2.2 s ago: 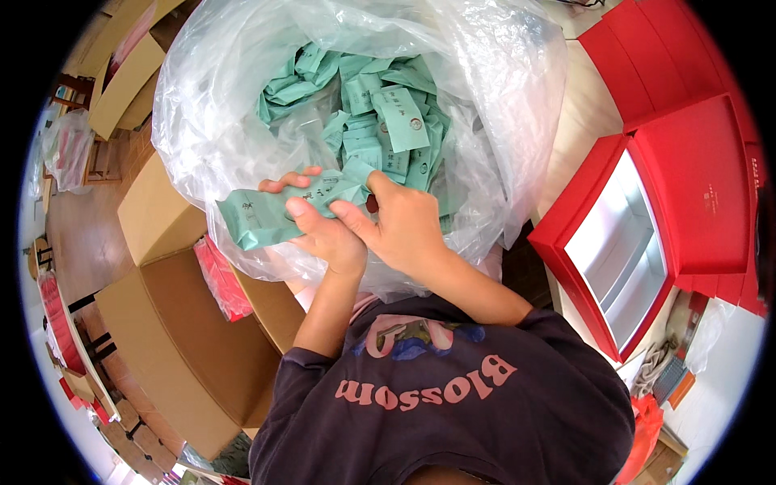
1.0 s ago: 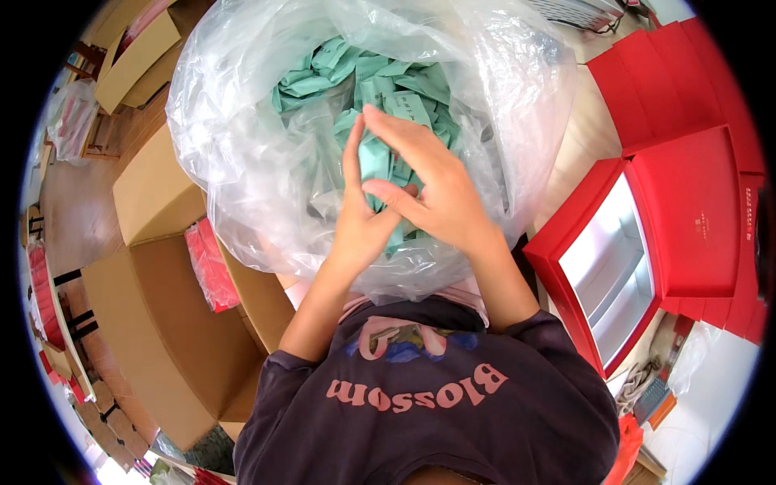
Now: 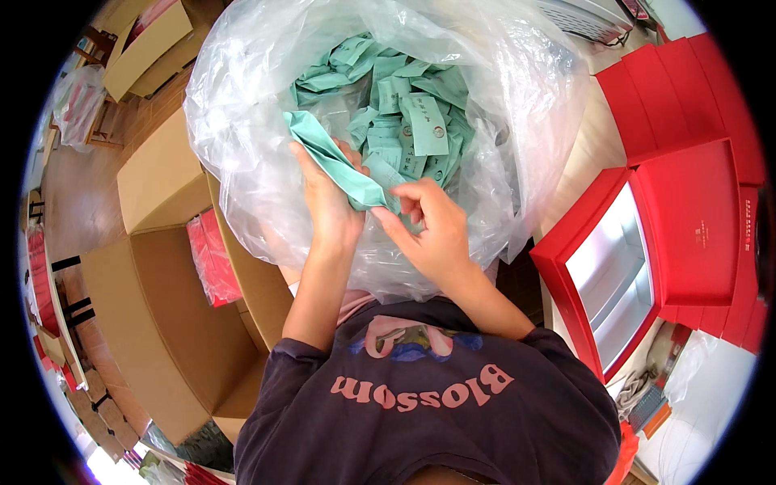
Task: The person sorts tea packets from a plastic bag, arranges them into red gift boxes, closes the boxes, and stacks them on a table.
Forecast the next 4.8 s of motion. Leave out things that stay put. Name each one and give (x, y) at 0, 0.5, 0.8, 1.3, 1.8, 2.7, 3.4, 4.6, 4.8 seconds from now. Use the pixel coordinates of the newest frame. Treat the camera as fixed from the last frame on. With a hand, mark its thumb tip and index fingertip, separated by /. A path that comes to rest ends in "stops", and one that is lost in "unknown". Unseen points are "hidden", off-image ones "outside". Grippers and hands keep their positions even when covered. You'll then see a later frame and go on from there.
bunch of green tea packets: (339, 165) (350, 168) (381, 187) (347, 178) (359, 194) (378, 179) (348, 219) (376, 191) (356, 179)
left hand: (294, 143)/(339, 147) (313, 141)/(355, 142) (350, 143)/(395, 154) (324, 155)/(352, 147) (355, 165)/(370, 161) (415, 192)/(359, 128) (327, 173)/(384, 175) (378, 176)/(371, 148) (369, 171)/(338, 133)
right hand: (378, 215)/(393, 192) (382, 224)/(391, 219) (390, 176)/(399, 135) (370, 201)/(378, 168) (427, 135)/(436, 108) (397, 171)/(397, 147) (377, 170)/(365, 135) (388, 159)/(404, 137) (374, 184)/(402, 151)

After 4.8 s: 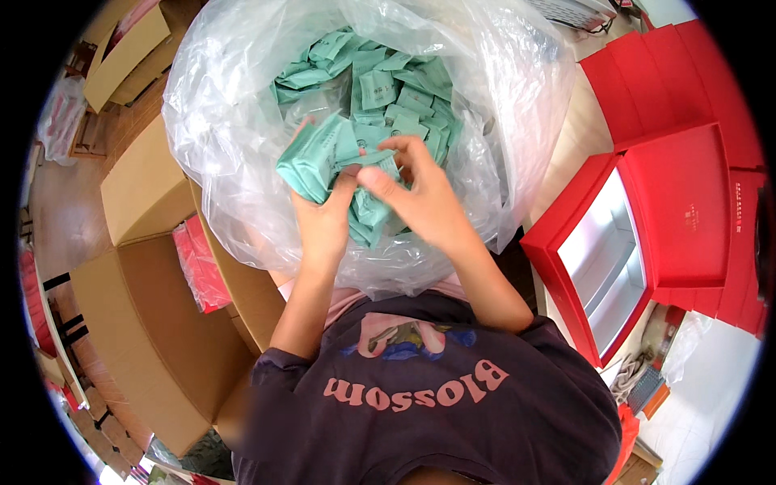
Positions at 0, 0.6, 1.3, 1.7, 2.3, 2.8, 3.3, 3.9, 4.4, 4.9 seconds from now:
bunch of green tea packets: (342, 176) (349, 181) (338, 192) (329, 193) (352, 174) (354, 176) (350, 155) (334, 153) (320, 174) (318, 157)
left hand: (355, 166)/(322, 129) (350, 172)/(328, 135) (311, 166)/(318, 125) (303, 173)/(325, 124) (326, 149)/(349, 142) (331, 149)/(334, 120) (317, 137)/(350, 139) (317, 140)/(332, 142) (292, 155)/(308, 167) (295, 155)/(316, 149)
right hand: (361, 180)/(388, 144) (368, 196)/(381, 143) (378, 200)/(382, 146) (375, 227)/(369, 194) (387, 195)/(373, 158) (372, 204)/(387, 172) (358, 219)/(381, 178) (383, 212)/(399, 211) (377, 220)/(390, 226) (356, 198)/(363, 168)

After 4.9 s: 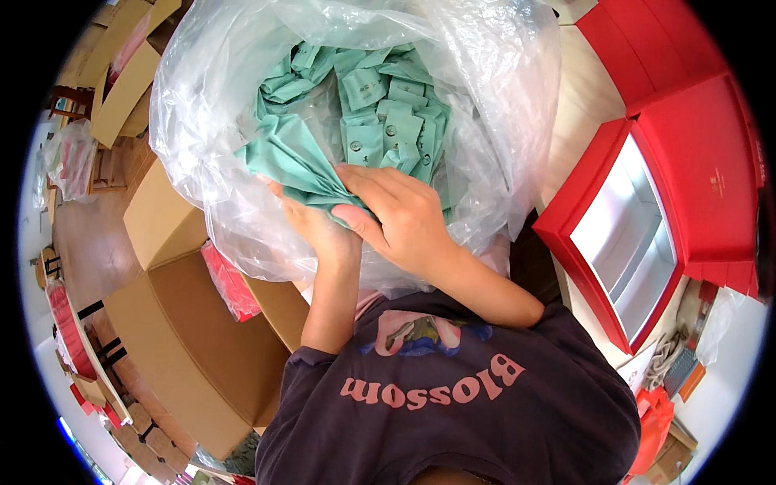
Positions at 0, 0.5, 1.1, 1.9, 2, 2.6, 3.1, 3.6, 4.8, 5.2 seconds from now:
bunch of green tea packets: (303, 170) (308, 164) (315, 164) (594, 209) (648, 202) (628, 170) (625, 180) (632, 195) (631, 195) (651, 208)
left hand: (283, 171)/(305, 160) (310, 153)/(310, 160) (305, 155)/(313, 145) (561, 209)/(557, 136) (620, 221)/(646, 163) (610, 173)/(638, 151) (608, 178)/(636, 152) (613, 189)/(649, 177) (607, 189)/(649, 182) (622, 216)/(649, 188)
right hand: (342, 206)/(346, 174) (360, 218)/(359, 181) (360, 225)/(377, 157) (597, 242)/(619, 215) (644, 234)/(661, 219) (621, 181)/(646, 168) (622, 207)/(648, 179) (637, 222)/(663, 207) (635, 218)/(642, 213) (641, 233)/(651, 221)

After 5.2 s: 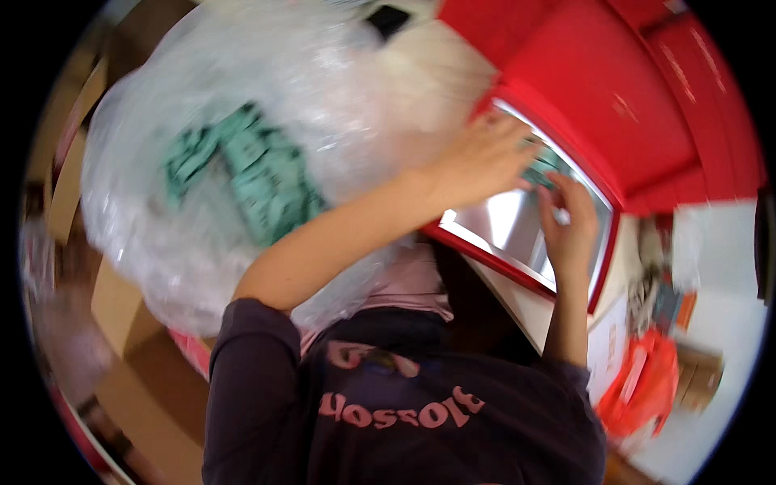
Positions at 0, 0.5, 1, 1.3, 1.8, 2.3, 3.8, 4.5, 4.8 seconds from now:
bunch of green tea packets: (542, 164) (511, 155) stops
bunch of green tea packets: hidden (280, 237) (249, 227) (217, 246) (222, 257) (242, 225) (237, 218) (221, 245) (228, 242)
left hand: (515, 185)/(535, 145) (263, 260)/(258, 246) (275, 231)/(242, 190) (229, 234)/(208, 207) (213, 238)/(213, 220) (248, 216)/(230, 199) (210, 219)/(228, 199) (199, 266)/(222, 231) (197, 257)/(229, 222)
right hand: (542, 193)/(548, 177) (302, 209)/(279, 192) (244, 195)/(240, 168) (259, 216)/(247, 181) (312, 249)/(293, 234) (260, 209)/(256, 204) (256, 249)/(255, 211) (225, 267)/(219, 224) (239, 246)/(237, 224)

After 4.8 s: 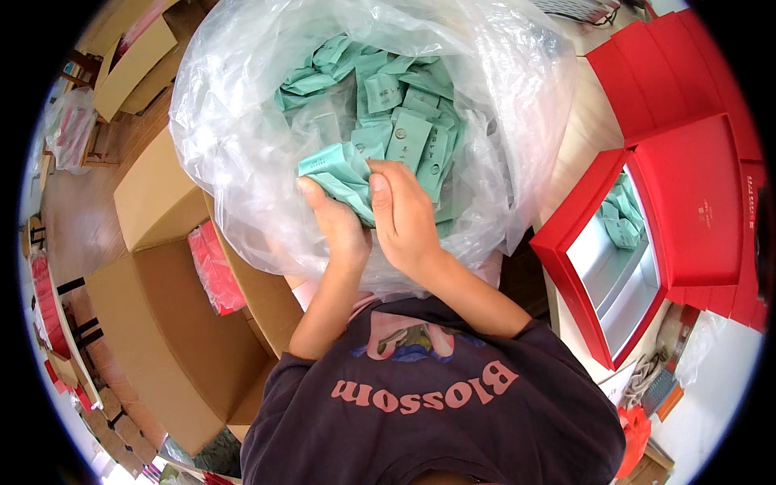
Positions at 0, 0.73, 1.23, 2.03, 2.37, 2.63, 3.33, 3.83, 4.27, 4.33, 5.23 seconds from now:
bunch of green tea packets: (343, 179) (328, 216) (320, 213) (358, 189) (373, 194) (372, 198) (378, 201) (379, 213) (371, 219) (372, 221) (369, 228)
left hand: (297, 182)/(341, 158) (301, 193)/(334, 165) (300, 189)/(327, 158) (373, 185)/(362, 151) (393, 204)/(373, 159) (389, 204)/(380, 162) (401, 205)/(380, 161) (343, 171)/(403, 177) (339, 180)/(412, 192) (336, 183)/(411, 194) (339, 186)/(417, 192)
right hand: (363, 190)/(365, 165) (387, 132)/(398, 130) (385, 146)/(391, 141) (386, 223)/(397, 256) (382, 195)/(384, 132) (384, 199)/(379, 147) (401, 170)/(387, 141) (390, 173)/(383, 128) (384, 196)/(383, 130) (382, 200)/(381, 131) (409, 168)/(382, 147)

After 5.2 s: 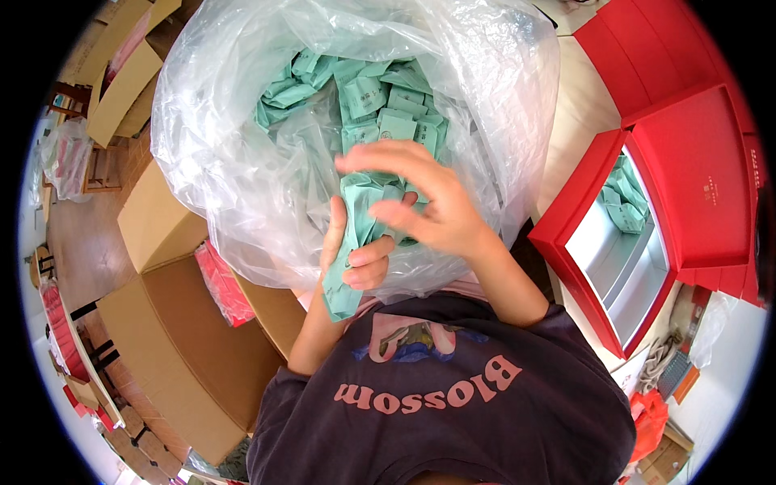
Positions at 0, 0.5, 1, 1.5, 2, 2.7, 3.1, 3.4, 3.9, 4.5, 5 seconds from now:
bunch of green tea packets: (360, 236) (325, 241) (312, 224) (343, 191) (352, 169) (311, 187) (344, 181) (615, 202) (608, 202) (620, 221) (611, 210)
left hand: (328, 196)/(405, 196) (322, 229)/(341, 208) (294, 213)/(324, 192) (332, 166)/(335, 152) (316, 164)/(339, 146) (258, 192)/(300, 165) (288, 201)/(317, 163) (363, 186)/(383, 131) (393, 192)/(418, 173) (610, 227)/(641, 196) (588, 197)/(624, 167)
right hand: (388, 176)/(360, 157) (362, 152)/(347, 120) (391, 180)/(395, 152) (378, 176)/(381, 187) (373, 185)/(390, 161) (372, 234)/(375, 225) (359, 224)/(383, 176) (604, 252)/(632, 229) (610, 221)/(644, 197) (595, 224)/(641, 197) (595, 226)/(642, 198)

